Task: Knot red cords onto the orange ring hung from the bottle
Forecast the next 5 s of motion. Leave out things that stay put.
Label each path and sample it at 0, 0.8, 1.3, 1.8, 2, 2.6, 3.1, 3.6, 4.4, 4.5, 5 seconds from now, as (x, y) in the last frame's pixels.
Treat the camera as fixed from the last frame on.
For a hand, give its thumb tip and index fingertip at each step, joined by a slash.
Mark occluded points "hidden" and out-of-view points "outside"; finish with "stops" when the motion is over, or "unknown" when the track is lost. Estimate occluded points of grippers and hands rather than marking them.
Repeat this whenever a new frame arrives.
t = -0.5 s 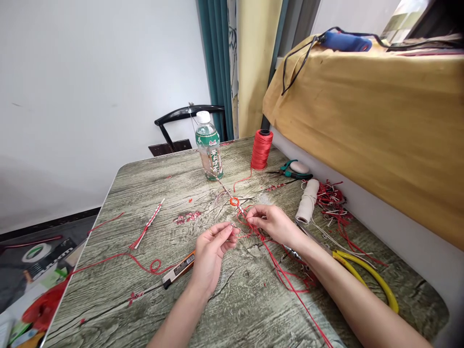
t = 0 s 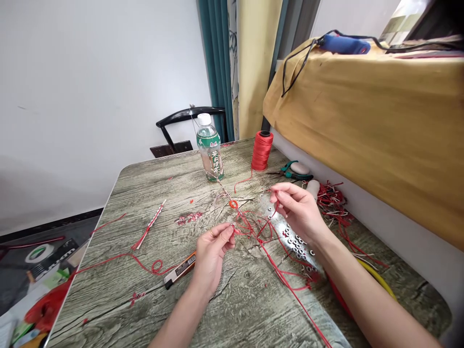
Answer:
red cords: (255, 230) (246, 239) (241, 231) (240, 232) (242, 237) (249, 240) (257, 229) (259, 231) (257, 235) (257, 237) (258, 240)
left hand: (233, 229)/(232, 225) (234, 228)/(233, 227) (234, 232)/(234, 228) (236, 236)/(238, 230) (238, 238)/(244, 230) (240, 239)/(246, 233) (242, 241)/(248, 239) (246, 238)/(248, 238) (245, 240)/(245, 232) (247, 247)/(248, 234) (257, 246)/(258, 247)
right hand: (275, 196)/(271, 190) (242, 224)/(242, 227) (242, 231)/(244, 237) (238, 237)/(239, 224) (239, 235)/(239, 233) (244, 225)/(244, 234) (283, 188)/(281, 195) (306, 176)/(302, 183) (305, 196)/(302, 204) (311, 231)/(307, 235) (338, 274)/(318, 273)

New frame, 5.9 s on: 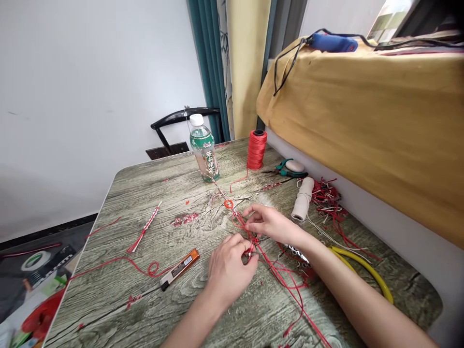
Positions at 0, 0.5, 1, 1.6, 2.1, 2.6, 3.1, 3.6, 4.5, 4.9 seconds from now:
red cords: (254, 241) (252, 238) (245, 240) (254, 244) (255, 242) (254, 244) (251, 245) (252, 246) (248, 237) (248, 225)
left hand: (254, 254)/(254, 256) (249, 255)/(249, 252) (242, 235)/(240, 228) (261, 264)/(268, 257) (257, 261)/(263, 263) (247, 292)/(254, 277) (240, 324)/(248, 316) (237, 275)/(244, 265) (245, 222)/(245, 236) (237, 221)/(235, 228)
right hand: (249, 226)/(244, 218) (254, 220)/(250, 216) (246, 247)/(245, 244) (286, 281)/(284, 283) unknown

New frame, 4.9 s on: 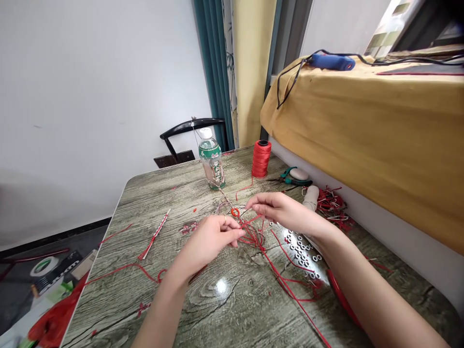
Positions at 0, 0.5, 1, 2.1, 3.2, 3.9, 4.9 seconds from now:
red cords: (255, 234) (254, 239) (252, 243) (251, 232) (251, 236) (256, 247) (257, 244)
small silver ring bead: hidden hidden hidden (244, 230) (234, 222) (243, 225) (241, 219)
left hand: (245, 230)/(243, 236) (252, 224)/(249, 214) (246, 222)/(248, 213) (244, 234)/(245, 230) (236, 226)/(236, 222) (244, 228)/(244, 219) (240, 216)/(237, 214)
right hand: (255, 208)/(250, 212) (243, 216)/(247, 217) (244, 214)/(246, 223) (260, 191)/(258, 192) (262, 216)/(263, 225) (253, 227)/(254, 233) (245, 227)/(239, 221)

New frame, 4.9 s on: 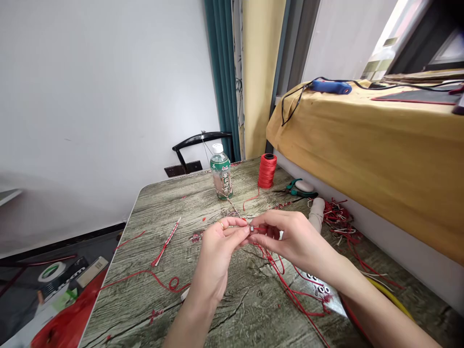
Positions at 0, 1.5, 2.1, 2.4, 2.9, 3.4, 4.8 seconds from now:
red cords: (267, 251) (261, 250) (262, 251) (260, 248) (261, 252) (258, 243) (263, 254)
small silver ring bead: (252, 228) (250, 222) (257, 225) (261, 222) (257, 226) (261, 215) (252, 224)
left hand: (251, 225)/(248, 223) (213, 209)/(245, 203) (218, 218)/(249, 208) (212, 215)/(246, 205) (215, 223)/(253, 210) (247, 228)/(248, 227) (246, 231)/(251, 239)
right hand: (255, 236)/(250, 230) (256, 229)/(247, 223) (263, 227)/(259, 230) (264, 224)/(260, 228) (261, 228)/(258, 229) (260, 222)/(252, 220) (256, 229)/(255, 227)

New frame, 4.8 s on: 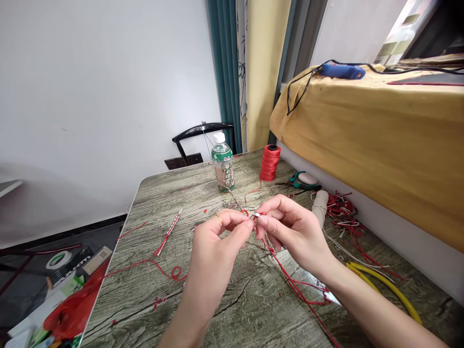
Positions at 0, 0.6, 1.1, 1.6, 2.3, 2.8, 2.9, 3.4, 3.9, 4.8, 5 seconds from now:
red cords: (268, 245) (271, 248) (270, 247) (271, 247) (261, 238) (263, 235) (265, 240) (271, 251) (272, 247) (277, 262) (276, 261)
small silver ring bead: (257, 215) (260, 219) (259, 225) (259, 228) (251, 218) hidden hidden hidden hidden hidden hidden
left hand: (251, 222)/(255, 229) (254, 221)/(258, 221) (259, 225)/(263, 228) (258, 226)/(259, 227) (252, 220)/(252, 220) (250, 216)/(251, 213) (256, 219)/(256, 216) (274, 239)/(271, 235) (277, 253)/(274, 247) (274, 266)/(272, 262) (271, 263)/(270, 260)
right hand: (261, 219)/(260, 217) (259, 226)/(260, 219) (260, 233)/(259, 225) (260, 239)/(258, 230) (260, 221)/(255, 220) (298, 230)/(297, 235) (304, 246)/(302, 252) (280, 258)/(273, 246) (282, 265)/(279, 249) (316, 323)/(304, 320) (301, 323)/(290, 326)

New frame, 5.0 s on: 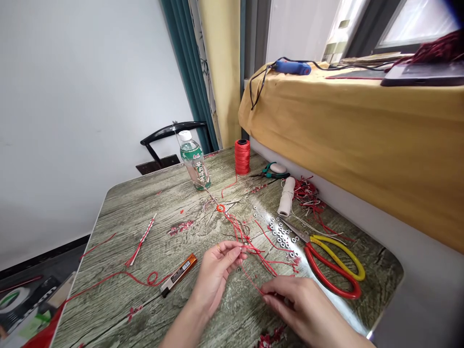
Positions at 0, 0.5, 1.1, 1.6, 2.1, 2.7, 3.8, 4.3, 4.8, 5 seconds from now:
red cords: (246, 246) (241, 242) (240, 240) (240, 240) (242, 244) (242, 244) (246, 259) (248, 257) (250, 259) (251, 261)
left hand: (241, 248)/(242, 246) (240, 247)/(240, 247) (236, 243)/(239, 243) (236, 242)/(238, 242) (237, 244)/(240, 245) (244, 249)/(245, 252) (254, 276)/(261, 281) (256, 270)/(263, 273) (262, 273)/(268, 277) (267, 277)/(274, 285)
right hand: (270, 295)/(260, 300) (252, 254)/(247, 244) (256, 256)/(246, 246) (266, 239)/(260, 238) (277, 244)/(269, 236) (254, 268)/(250, 265) unknown

